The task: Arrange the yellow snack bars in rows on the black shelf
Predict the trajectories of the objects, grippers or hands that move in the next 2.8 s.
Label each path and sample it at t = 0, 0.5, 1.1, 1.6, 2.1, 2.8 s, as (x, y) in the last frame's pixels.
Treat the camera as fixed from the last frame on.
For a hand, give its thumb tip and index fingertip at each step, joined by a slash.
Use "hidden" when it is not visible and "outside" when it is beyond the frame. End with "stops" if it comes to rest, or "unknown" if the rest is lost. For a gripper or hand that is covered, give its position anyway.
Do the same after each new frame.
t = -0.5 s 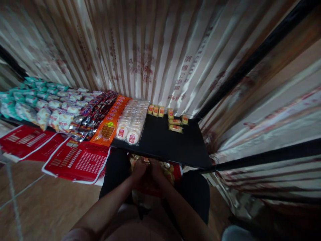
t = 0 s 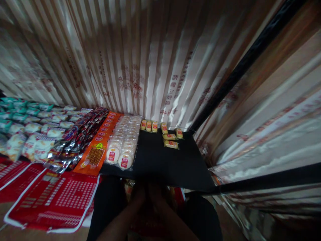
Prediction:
yellow snack bar with red label: hidden hidden (153, 198) (150, 183) (148, 167) (148, 146)

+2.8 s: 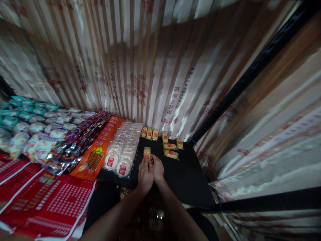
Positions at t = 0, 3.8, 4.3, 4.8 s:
yellow snack bar with red label: (147, 154) (142, 137) stops
left hand: (149, 165)/(147, 158) (124, 199)/(124, 191) (127, 203)/(128, 198) (135, 209)/(136, 203)

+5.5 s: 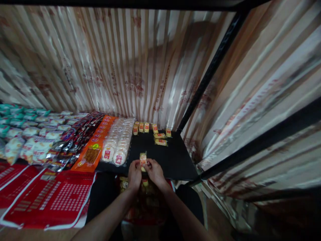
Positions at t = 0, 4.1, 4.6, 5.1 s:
yellow snack bar with red label: (143, 160) (141, 132) stops
left hand: (139, 166)/(141, 163) (131, 180)/(131, 179) (129, 180)/(130, 178) (132, 187)/(132, 186)
right hand: (146, 166)/(145, 164) (133, 183)/(129, 182) unknown

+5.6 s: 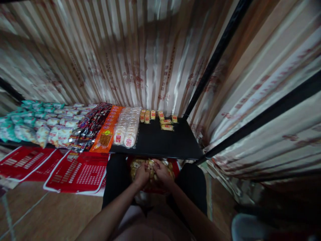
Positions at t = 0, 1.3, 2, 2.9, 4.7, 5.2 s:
yellow snack bar with red label: hidden (151, 143) (156, 124) (153, 117) stops
left hand: (148, 170)/(148, 167) (151, 146)/(150, 143) (152, 130)/(151, 126) (150, 127)/(150, 122) (142, 161)/(143, 158) unknown
right hand: (152, 164)/(151, 161) (153, 145)/(153, 143) (157, 127)/(157, 126) (156, 120)/(156, 119) (149, 161)/(145, 159) unknown

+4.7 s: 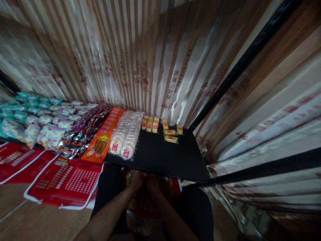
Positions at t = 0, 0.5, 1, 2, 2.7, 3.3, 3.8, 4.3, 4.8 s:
yellow snack bar with red label: hidden hidden hidden (147, 167) (149, 144) (145, 128) stops

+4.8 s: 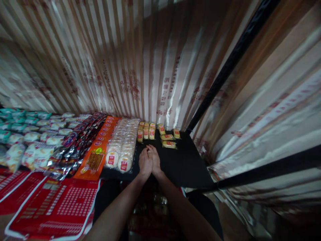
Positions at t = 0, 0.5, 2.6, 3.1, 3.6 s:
yellow snack bar with red label: hidden hidden (153, 191) (153, 197) (153, 173)
left hand: (149, 152)/(148, 148) (154, 189)/(157, 188) (154, 199)/(156, 198) (152, 209)/(155, 199) (151, 193)/(151, 176)
right hand: (149, 153)/(146, 146) (156, 188)/(150, 185) (158, 197)/(153, 190) (156, 203)/(153, 194) (154, 176)/(153, 168)

